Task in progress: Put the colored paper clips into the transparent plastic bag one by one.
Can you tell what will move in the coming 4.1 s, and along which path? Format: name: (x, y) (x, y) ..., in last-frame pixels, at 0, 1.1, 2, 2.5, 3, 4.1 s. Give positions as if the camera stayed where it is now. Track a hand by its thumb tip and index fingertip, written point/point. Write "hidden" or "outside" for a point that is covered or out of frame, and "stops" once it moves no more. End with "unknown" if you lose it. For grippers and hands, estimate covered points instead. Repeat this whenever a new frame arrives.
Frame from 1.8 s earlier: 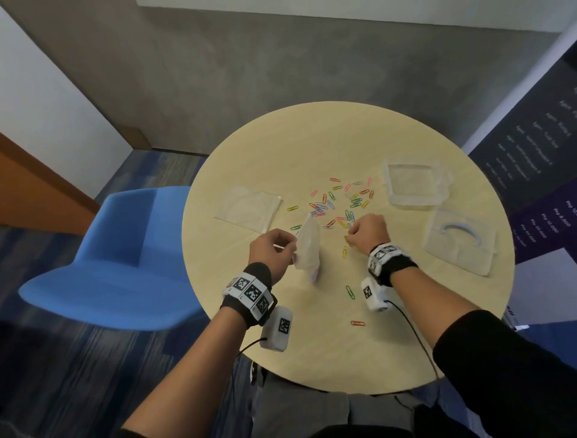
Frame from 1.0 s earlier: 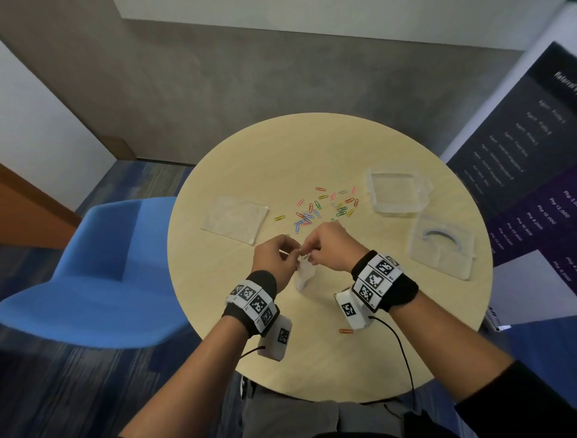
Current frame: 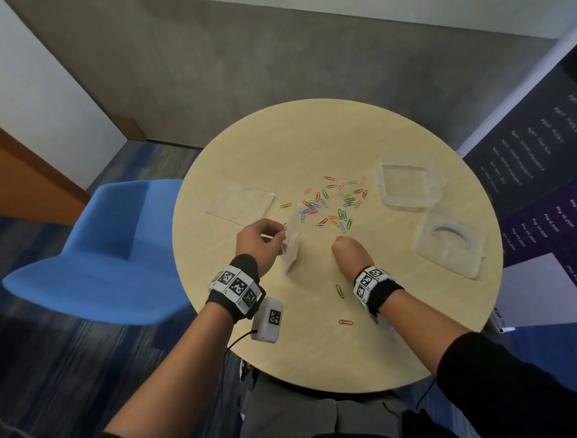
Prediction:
clear zip bag for paper clips: (291, 240) (315, 259) (233, 231) (208, 235) (215, 236) (261, 236)
left hand: (282, 233)/(285, 233) (302, 234)/(305, 236) (216, 221)/(224, 218) (194, 227)/(202, 224) (202, 226)/(209, 224) (249, 227)/(257, 224)
right hand: (345, 250)/(339, 252) (309, 232)/(311, 225) (282, 228)/(276, 214) (253, 245)/(237, 232) (267, 241)/(268, 216) (316, 235)/(310, 236)

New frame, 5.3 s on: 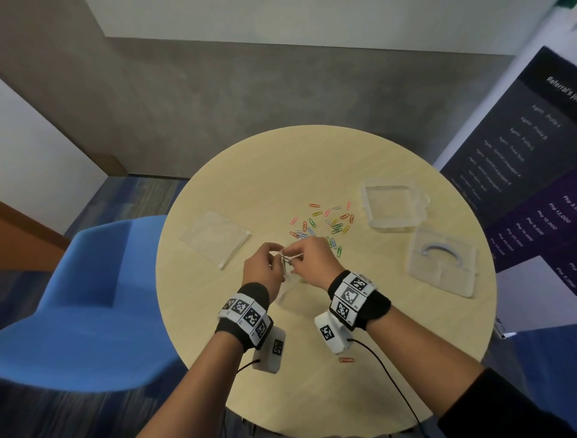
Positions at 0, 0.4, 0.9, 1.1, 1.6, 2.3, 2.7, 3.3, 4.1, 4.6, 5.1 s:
clear zip bag for paper clips: (287, 280) (299, 264) (291, 252) (285, 249) (259, 257) (284, 272) (281, 272) (253, 262) (270, 262) (273, 272) (272, 274)
left hand: (276, 254)/(282, 248) (294, 241)/(295, 243) (281, 240)/(282, 245) (271, 238)/(273, 244) (250, 245)/(252, 248) (269, 255)/(272, 257) (264, 253)/(266, 256) (239, 253)/(243, 254) (264, 255)/(267, 255) (270, 256)/(272, 253) (263, 256)/(268, 254)
right hand: (296, 258)/(283, 253) (310, 233)/(304, 232) (326, 217)/(330, 202) (326, 226)/(320, 218) (335, 234)/(336, 236) (277, 250)/(278, 246) (283, 259)/(276, 252) (302, 218)/(304, 206) (319, 233)/(316, 233) (282, 249)/(279, 245) (277, 255)/(274, 249)

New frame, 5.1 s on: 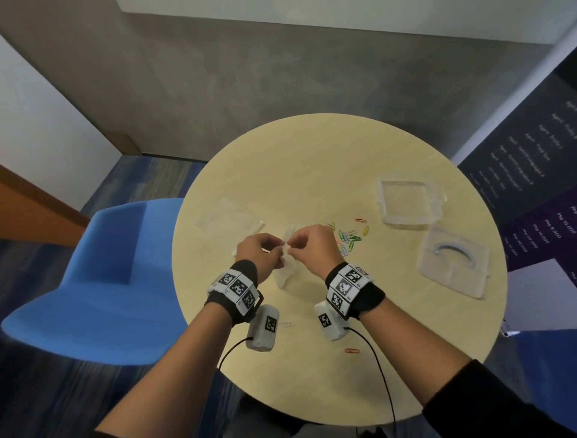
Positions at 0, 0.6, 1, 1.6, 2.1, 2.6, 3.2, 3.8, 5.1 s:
left hand: (277, 248)/(282, 247) (266, 255)/(272, 251) (273, 254)/(278, 250) (276, 255)/(281, 250) (271, 259)/(275, 254) (280, 256)/(286, 252) (283, 247)/(288, 243) (270, 247)/(275, 243) (286, 254)/(292, 249)
right hand: (291, 248)/(289, 242) (308, 337)/(294, 307) (346, 366)/(347, 369) (347, 305)/(366, 284) (337, 253)/(336, 240) (349, 247)/(349, 246) (293, 253)/(293, 248) (347, 224)/(352, 215) (351, 218)/(350, 212)

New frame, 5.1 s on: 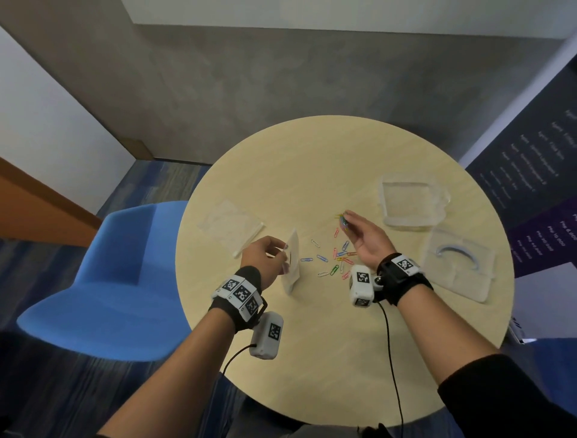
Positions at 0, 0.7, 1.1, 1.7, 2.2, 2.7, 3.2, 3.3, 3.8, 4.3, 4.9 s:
clear zip bag for paper clips: (290, 263) (303, 267) (289, 257) (271, 259) (276, 261) (285, 268) (290, 273) (293, 273) (293, 264) stops
bunch of colored paper clips: (339, 258) (339, 258) (339, 258) (339, 258) (320, 268) (343, 265) (343, 265) (343, 265) (343, 265) (319, 271) (325, 280)
left hand: (281, 255)/(287, 250) (294, 247)/(299, 242) (272, 246)/(279, 239) (255, 248)/(263, 243) (265, 253)/(273, 247) (280, 261)/(287, 254) (290, 255)/(294, 249) (288, 254)/(293, 247) (278, 255)/(285, 247) (270, 257)/(277, 248) (274, 261)/(281, 251)
right hand: (347, 219)/(347, 214) (303, 255)/(301, 239) (320, 227)/(316, 224) (308, 274)/(301, 254) (341, 275)/(329, 256) (354, 256)/(348, 257) (300, 251)/(298, 240) (299, 254)/(297, 245) (342, 242)/(337, 233) (323, 269)/(330, 251) (341, 284)/(332, 278)

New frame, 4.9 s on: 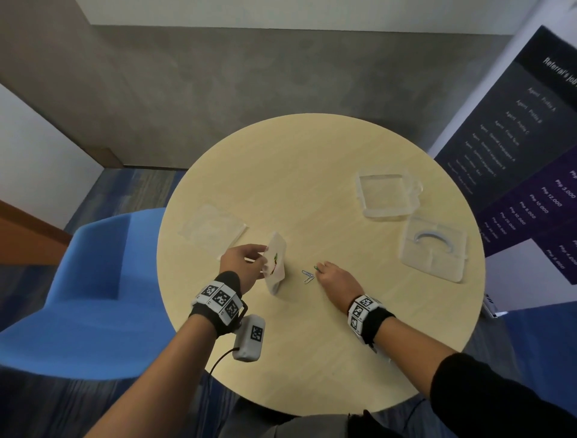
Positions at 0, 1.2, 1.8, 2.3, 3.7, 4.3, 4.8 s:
clear zip bag for paper clips: (275, 263) (279, 270) (277, 261) (280, 261) (283, 268) (282, 258) (293, 262)
bunch of colored paper clips: (313, 274) (280, 263) (268, 265) (273, 269) hidden hidden hidden
left hand: (260, 261)/(267, 251) (272, 252)/(276, 245) (261, 255)/(267, 247) (269, 256)/(274, 248) (276, 255)/(279, 248) (264, 241)/(279, 243) (300, 241)/(299, 242)
right hand: (327, 277)/(319, 273) (289, 257)/(282, 251) (303, 291)/(304, 266) (338, 299)/(338, 281) (287, 260)/(285, 255) (297, 245)/(295, 242) (301, 247)/(302, 249)

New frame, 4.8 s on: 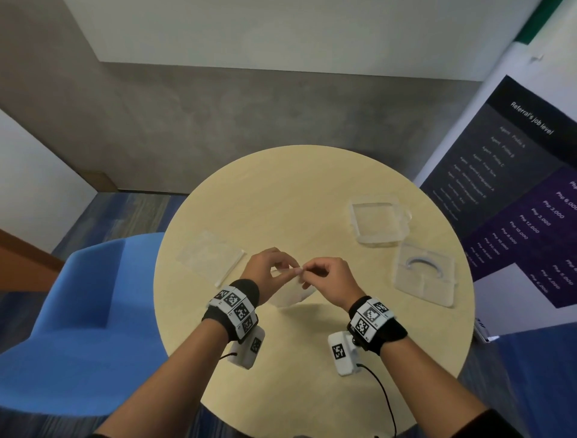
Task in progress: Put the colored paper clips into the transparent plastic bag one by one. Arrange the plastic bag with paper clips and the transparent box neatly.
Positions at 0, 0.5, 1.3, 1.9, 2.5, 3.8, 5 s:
clear zip bag for paper clips: (291, 288) (277, 293) (274, 278) (278, 285) stops
empty clear zip bag: (211, 257) (211, 257) (211, 257) (211, 257) (242, 233) (344, 294) hidden
transparent plastic box: (379, 221) (379, 221) (379, 221) (379, 221) (349, 247) (341, 292) (341, 292)
transparent lid with handle: (425, 274) (425, 274) (425, 274) (425, 274) (425, 274) (429, 273) (340, 285)
left hand: (300, 268)/(298, 269) (288, 268)/(285, 269) (243, 271)/(243, 277) (230, 290)/(222, 277) (226, 250)/(227, 247) (338, 291)/(349, 278) (309, 277)/(300, 263)
right hand: (300, 274)/(301, 275) (296, 273)/(296, 275) (310, 258)/(311, 257) (313, 263)/(313, 260) (338, 269)/(335, 267) (417, 274)/(436, 266) (369, 274)/(366, 258)

